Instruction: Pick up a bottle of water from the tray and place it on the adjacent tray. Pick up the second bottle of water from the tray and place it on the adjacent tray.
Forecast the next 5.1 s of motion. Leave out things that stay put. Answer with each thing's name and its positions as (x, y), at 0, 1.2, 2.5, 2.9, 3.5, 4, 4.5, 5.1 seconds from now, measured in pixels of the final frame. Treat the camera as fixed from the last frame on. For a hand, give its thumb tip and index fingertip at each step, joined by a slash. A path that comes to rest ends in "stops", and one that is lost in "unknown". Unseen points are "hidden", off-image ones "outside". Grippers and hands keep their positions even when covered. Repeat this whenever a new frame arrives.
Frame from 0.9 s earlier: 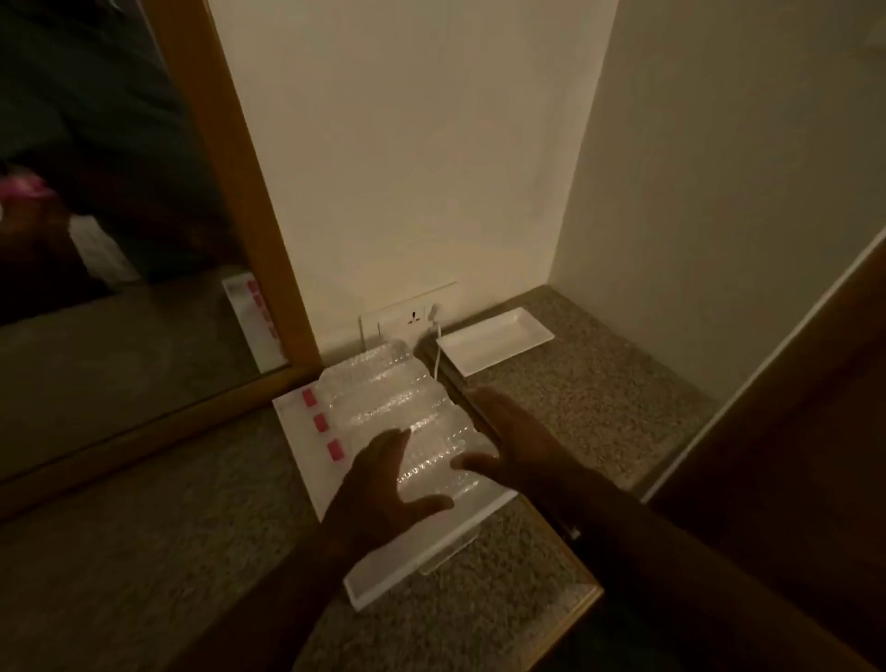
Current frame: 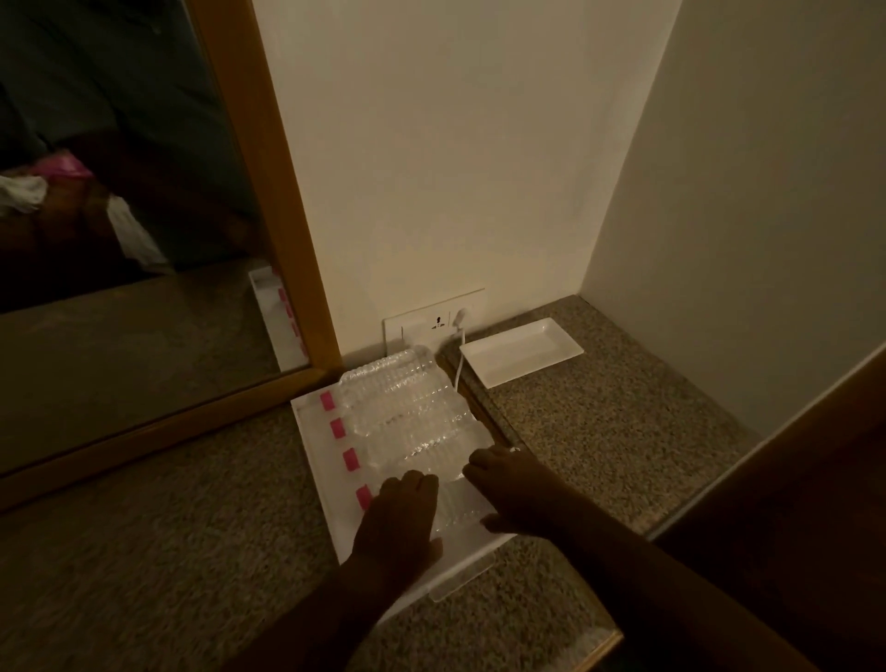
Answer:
clear water bottle with pink cap: (443, 479) (581, 288) (562, 306) stops
clear water bottle with pink cap: (418, 441) (418, 441) (418, 441) (418, 441) (417, 470) (458, 385) (546, 287) (533, 324)
left hand: (447, 528)/(438, 477) (609, 268)/(591, 258) (518, 401)/(478, 364) (458, 503)/(415, 449) (422, 515)/(406, 465) (457, 401)/(465, 343) (564, 277)/(555, 241) (550, 315)/(546, 288)
right hand: (483, 521)/(467, 473) (557, 314)/(576, 297) (512, 379)/(537, 348) (446, 471)/(443, 421) (458, 478)/(442, 444) (465, 421)/(473, 383) (525, 307)/(549, 292) (518, 339)/(540, 327)

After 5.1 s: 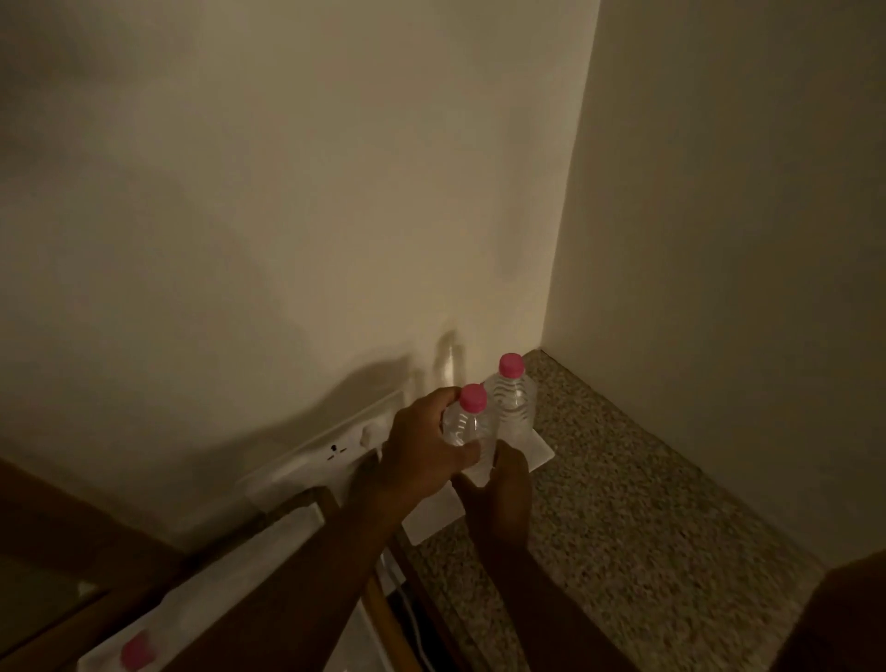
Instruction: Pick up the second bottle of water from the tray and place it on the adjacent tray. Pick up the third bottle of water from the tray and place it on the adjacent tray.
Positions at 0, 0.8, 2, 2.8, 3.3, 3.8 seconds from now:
clear water bottle with pink cap: hidden hidden outside (357, 511) (415, 448) (424, 452)
left hand: (484, 448)/(475, 396) (389, 520)/(361, 450) outside (386, 505)/(341, 458) (442, 455)/(421, 416) (449, 457)/(429, 420)
right hand: (448, 471)/(481, 441) (403, 547)/(430, 510) outside/(275, 654) (347, 563)/(383, 522) (396, 492)/(430, 462) (407, 494)/(433, 470)

